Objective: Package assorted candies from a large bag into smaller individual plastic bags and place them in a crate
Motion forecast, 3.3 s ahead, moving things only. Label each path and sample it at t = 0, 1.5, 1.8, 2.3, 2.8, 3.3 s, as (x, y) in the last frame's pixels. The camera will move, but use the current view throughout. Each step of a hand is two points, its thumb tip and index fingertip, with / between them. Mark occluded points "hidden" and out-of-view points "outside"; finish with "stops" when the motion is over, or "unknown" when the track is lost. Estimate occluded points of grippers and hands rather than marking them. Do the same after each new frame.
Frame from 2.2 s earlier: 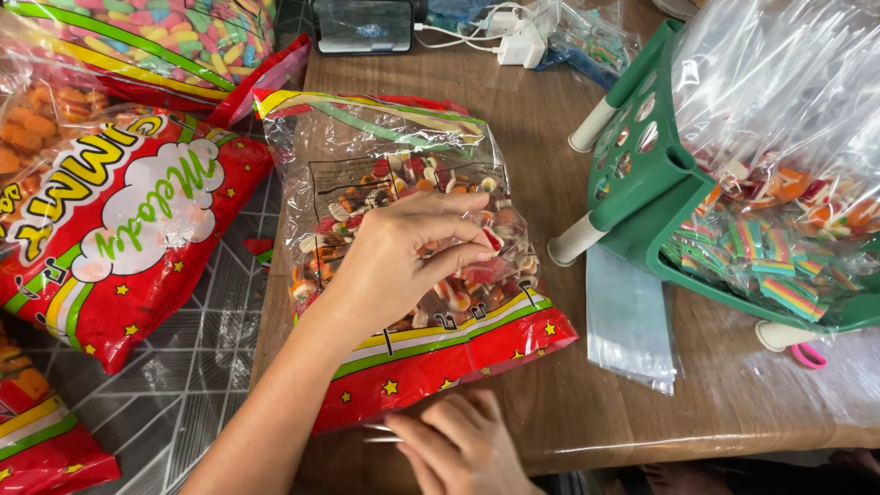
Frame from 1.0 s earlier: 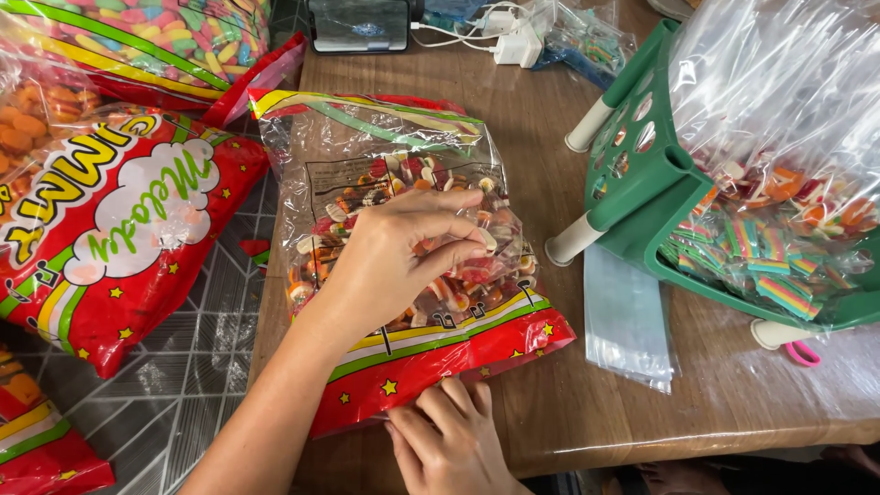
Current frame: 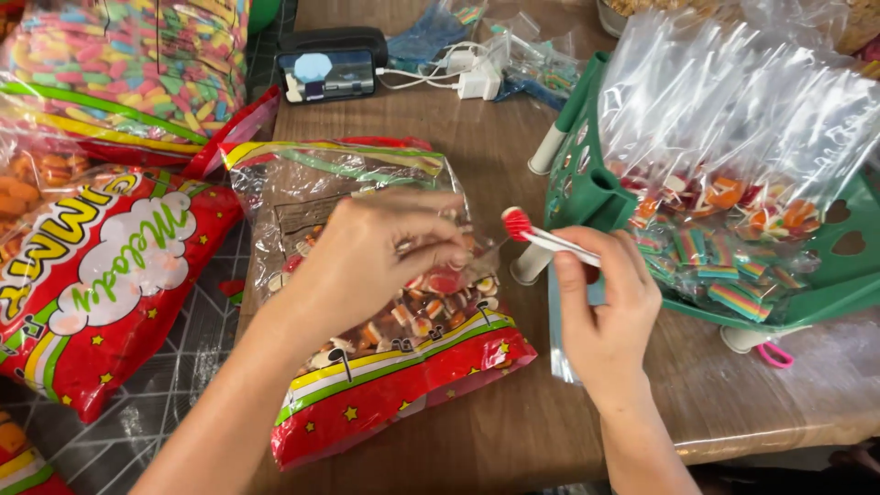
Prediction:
white plastic tweezers: (561, 245) (753, 170) (659, 264) (664, 233) (668, 209) (671, 189)
small clear plastic candy bag: (451, 267) (495, 222) (558, 213) (751, 208) (658, 158) (650, 153)
left hand: (462, 259)/(464, 253) (549, 161)/(545, 156) (632, 155)/(622, 158) outside (728, 84)/(715, 76) (705, 91)/(723, 48)
right hand: (568, 249)/(562, 241) (732, 173)/(734, 149) (662, 288)/(660, 278) (664, 277)/(700, 251) (613, 234)/(635, 220) (614, 228)/(646, 184)

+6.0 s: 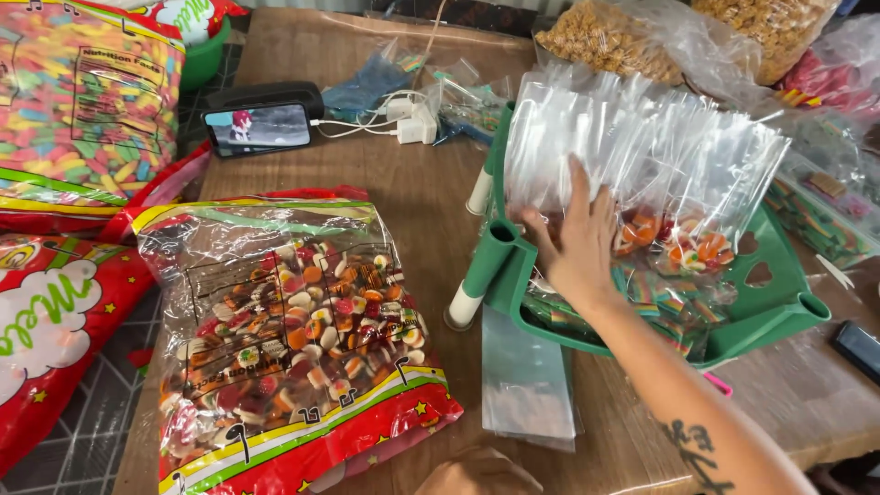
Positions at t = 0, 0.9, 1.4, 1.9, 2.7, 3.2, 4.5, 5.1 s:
white plastic tweezers: hidden hidden hidden hidden (698, 359) (650, 379) (624, 383) (612, 389)
small clear plastic candy bag: (539, 179) (540, 184) (547, 160) (539, 179) (543, 197) (552, 217) stops
left hand: outside (589, 313)/(563, 287) (561, 272)/(559, 268) (570, 283)/(562, 246) (565, 311)/(553, 271) (556, 329)/(560, 288) (553, 375)/(542, 379) (553, 372)/(521, 357)
right hand: (526, 210)/(575, 157) (549, 162)/(545, 124) (523, 214)/(529, 177) (548, 174)/(538, 137) (628, 358)/(666, 335) (596, 378)/(624, 354) (569, 389)/(571, 378) (575, 405)/(569, 403)

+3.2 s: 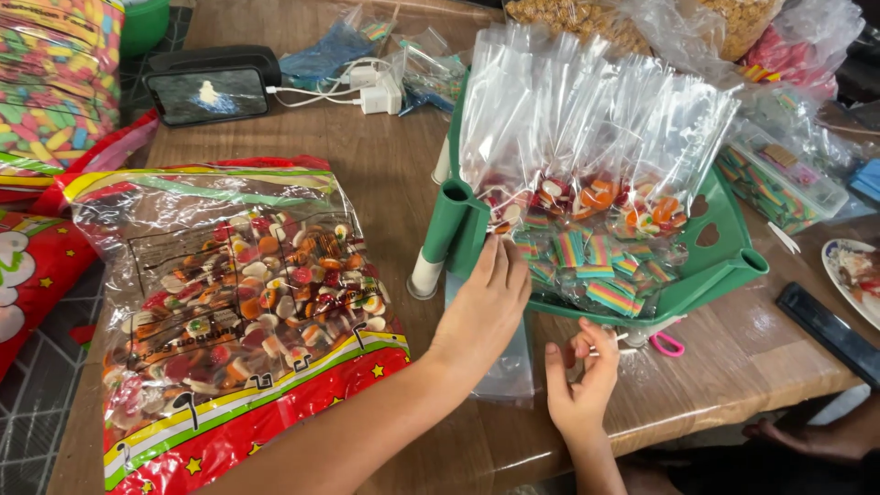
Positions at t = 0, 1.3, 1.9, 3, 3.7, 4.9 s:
white plastic tweezers: (605, 345) (580, 350) (569, 357) (467, 476) (483, 377) hidden
small clear plastic candy bag: (495, 344) (496, 347) (485, 352) hidden (392, 448) (338, 275)
left hand: (515, 300)/(519, 260) (510, 344)/(500, 349) (509, 340)/(479, 327) outside outside/(331, 473) (302, 309)/(304, 308)
right hand: (554, 347)/(581, 323) (528, 358)/(530, 348) (535, 374)/(529, 372) outside (440, 460)/(441, 422) (394, 402)/(379, 411)

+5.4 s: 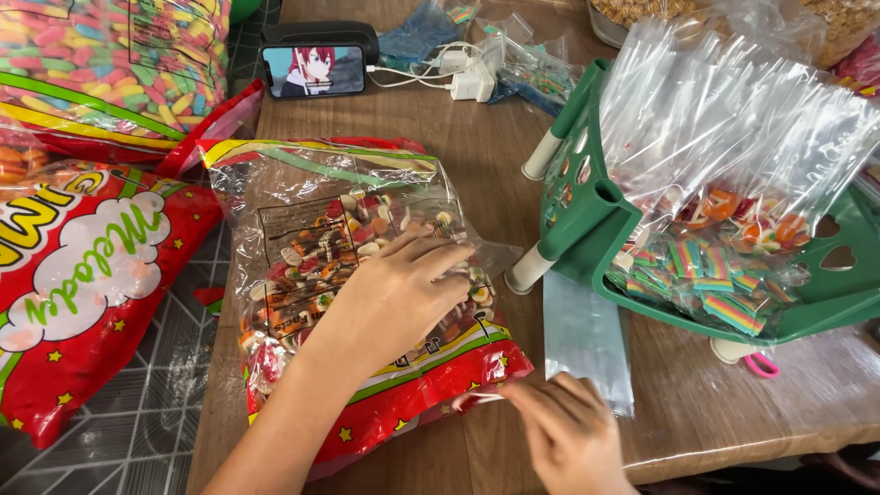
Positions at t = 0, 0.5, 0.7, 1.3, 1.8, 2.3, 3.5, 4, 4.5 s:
white plastic tweezers: (487, 397) (519, 277) (508, 398) (530, 352) (547, 315) (531, 431) hidden (485, 393) (548, 291)
small clear plastic candy bag: (481, 268) (483, 285) (482, 278) (482, 281) (486, 282) (488, 278) (489, 280) (485, 281) (487, 288)
cream-topped gummy candy: (463, 403) (474, 275) (476, 267) (475, 272) (479, 276) (482, 273) hidden hidden hidden
left hand: (449, 285)/(446, 294) (484, 303)/(472, 305) (482, 296)/(473, 300) (479, 297)/(469, 299) (484, 301)/(477, 302) (487, 299)/(480, 301) (487, 302)/(479, 303) (484, 301)/(477, 302) (489, 318)/(492, 314)
right hand: (525, 395)/(507, 388) (546, 288)/(538, 274) (540, 393)/(524, 379) (486, 391)/(477, 402) (562, 317)/(553, 315) (499, 425)/(520, 403) (486, 388)/(489, 390) (508, 390)/(499, 385) (557, 296)/(545, 289)

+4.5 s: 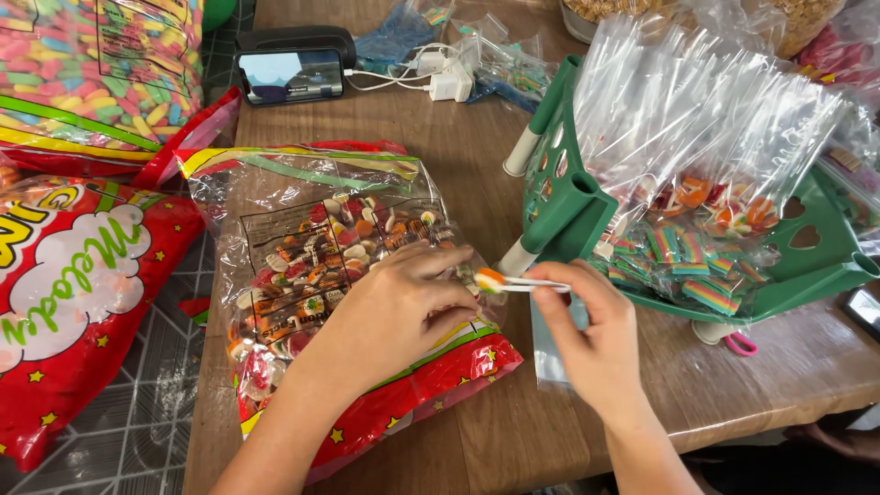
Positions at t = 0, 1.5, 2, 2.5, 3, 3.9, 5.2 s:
white plastic tweezers: (531, 285) (517, 285) (509, 376) (506, 383) (556, 318) (555, 342) (512, 371)
right hand: (540, 289)/(528, 283) (527, 294)/(524, 284) (526, 384)/(515, 367) (525, 380)/(519, 373) (564, 332)/(558, 313) (572, 345)/(562, 338) (535, 370)/(524, 358)

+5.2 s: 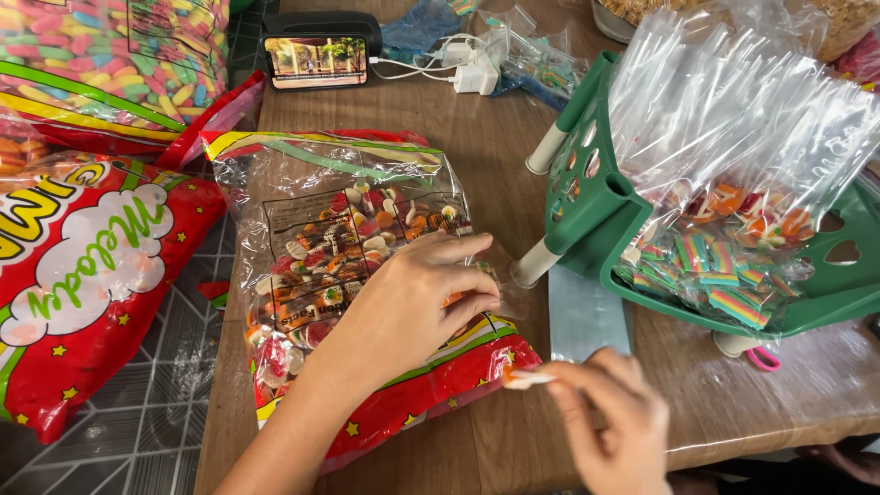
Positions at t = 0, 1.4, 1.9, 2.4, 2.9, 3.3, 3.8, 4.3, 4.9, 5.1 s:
white plastic tweezers: (532, 377) hidden (541, 344) (542, 300) (533, 332) (526, 358) (517, 391) (544, 281) (452, 401) hidden
small clear plastic candy bag: (498, 279) (493, 278) (492, 276) (489, 273) stops
left hand: (497, 301)/(490, 301) (492, 297)/(488, 300) (494, 301)/(492, 299) (489, 296)/(487, 296) (482, 280)/(482, 283) (483, 280)/(481, 283) (488, 288)/(485, 289) stops
right hand: (556, 378)/(545, 364) (443, 403)/(444, 403) (561, 346)/(552, 331) (555, 323)/(543, 296) (472, 375)/(466, 372) (468, 379)/(469, 393) (537, 383)/(522, 371) (557, 301)/(553, 272) (458, 402)/(451, 388) (456, 399)/(453, 399)

